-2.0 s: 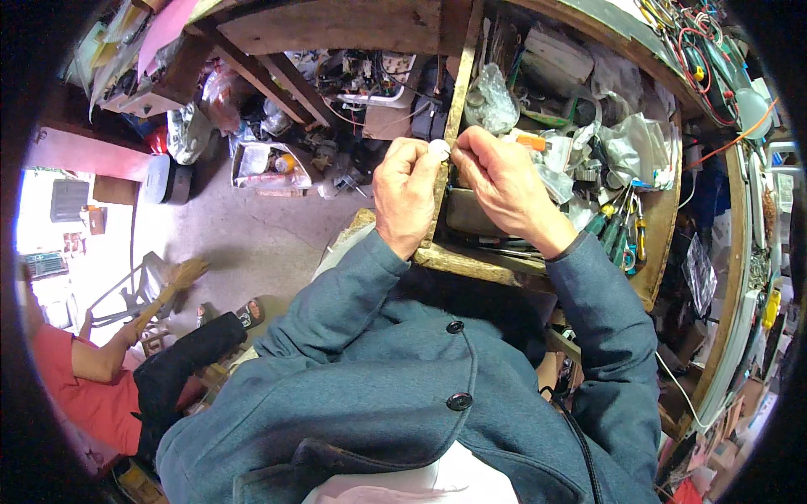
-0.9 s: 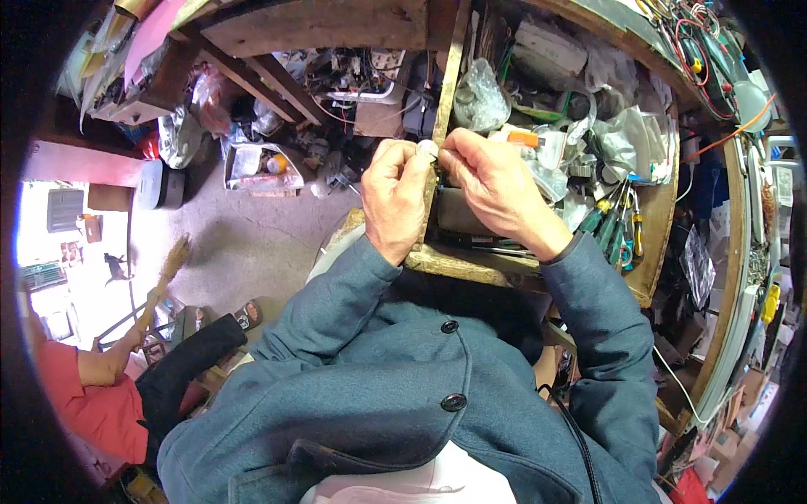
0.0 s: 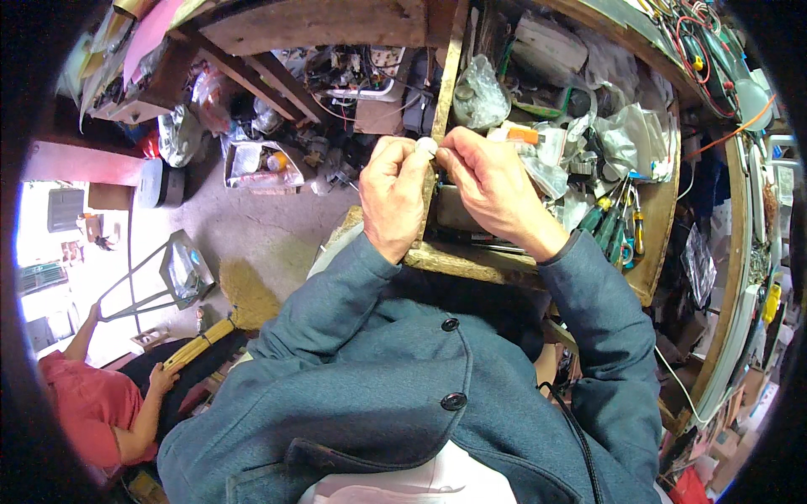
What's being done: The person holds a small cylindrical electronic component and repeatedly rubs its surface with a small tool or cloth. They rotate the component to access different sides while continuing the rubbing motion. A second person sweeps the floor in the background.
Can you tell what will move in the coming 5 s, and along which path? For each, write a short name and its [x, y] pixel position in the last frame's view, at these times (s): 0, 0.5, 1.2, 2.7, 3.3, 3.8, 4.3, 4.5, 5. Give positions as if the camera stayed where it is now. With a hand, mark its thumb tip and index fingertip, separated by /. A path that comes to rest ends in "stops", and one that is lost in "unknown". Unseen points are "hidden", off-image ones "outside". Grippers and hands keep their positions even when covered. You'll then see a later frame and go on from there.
right hand: [440, 154]/[455, 161] [440, 154]/[456, 161] [440, 154]/[444, 156] [439, 143]/[457, 152] [437, 146]/[458, 154] [459, 141]/[471, 143] [455, 153]/[458, 151] [456, 154]/[460, 152] [460, 157]/[459, 152]

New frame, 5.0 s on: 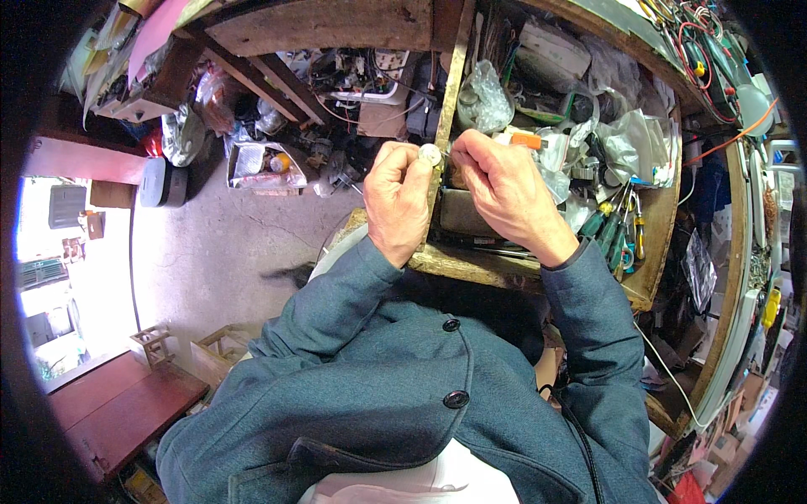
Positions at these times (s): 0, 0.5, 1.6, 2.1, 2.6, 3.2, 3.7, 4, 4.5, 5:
right hand: [463, 162]/[462, 156] [459, 160]/[460, 156] [457, 160]/[459, 157] [446, 153]/[459, 155] [443, 157]/[456, 157] [441, 160]/[458, 159] [446, 155]/[464, 162] [446, 158]/[460, 161] [444, 158]/[460, 164] [451, 156]/[462, 158]

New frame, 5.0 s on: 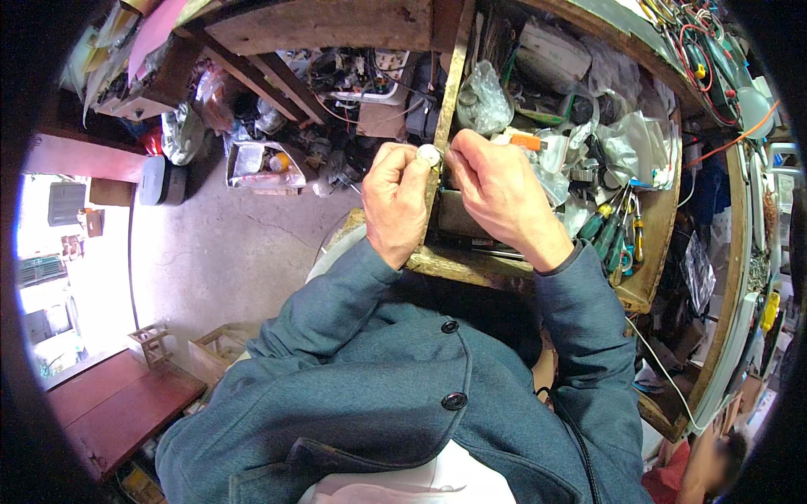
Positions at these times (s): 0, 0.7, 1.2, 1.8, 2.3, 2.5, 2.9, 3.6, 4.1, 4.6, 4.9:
right hand: [450, 157]/[461, 159] [455, 160]/[454, 155] [457, 162]/[454, 156] [450, 175]/[457, 172] [450, 172]/[458, 171] [450, 173]/[458, 173] [454, 167]/[454, 164] [448, 172]/[453, 170] [449, 161]/[458, 164] stops

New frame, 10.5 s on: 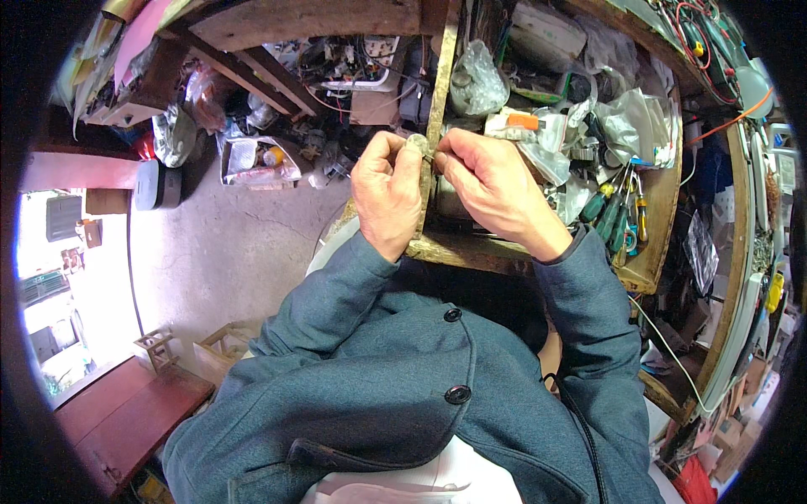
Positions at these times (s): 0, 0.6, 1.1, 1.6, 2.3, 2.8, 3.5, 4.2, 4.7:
small thin metal scraping tool: [430, 157] [428, 158] hidden hidden hidden hidden hidden [435, 145] [441, 131]
right hand: [441, 160]/[445, 160] [440, 161]/[444, 159] [442, 160]/[447, 162] [444, 148]/[451, 152] [443, 151]/[452, 154] [443, 149]/[451, 150] [436, 153]/[444, 152] [442, 144]/[449, 145] [448, 138]/[453, 141]

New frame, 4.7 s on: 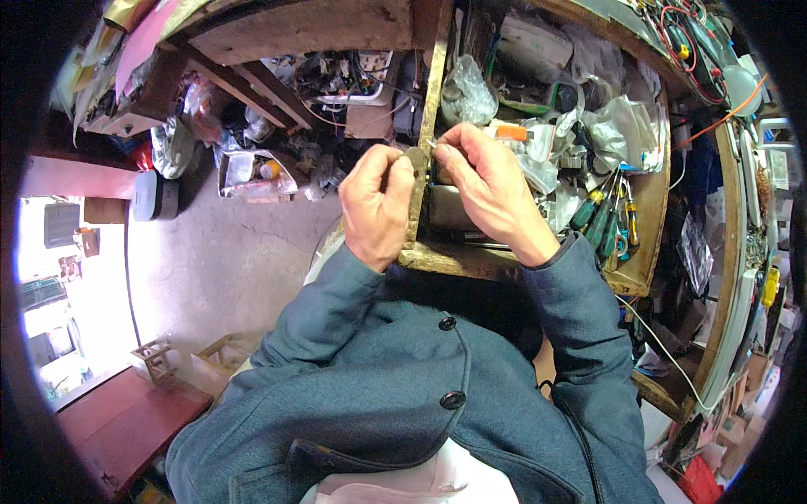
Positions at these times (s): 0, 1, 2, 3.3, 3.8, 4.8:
left hand: [406, 163]/[406, 168] [424, 185]/[416, 156] [412, 165]/[409, 174] stops
right hand: [438, 151]/[443, 154] [428, 159]/[432, 172] [435, 166]/[444, 159] [429, 172]/[438, 160] stops

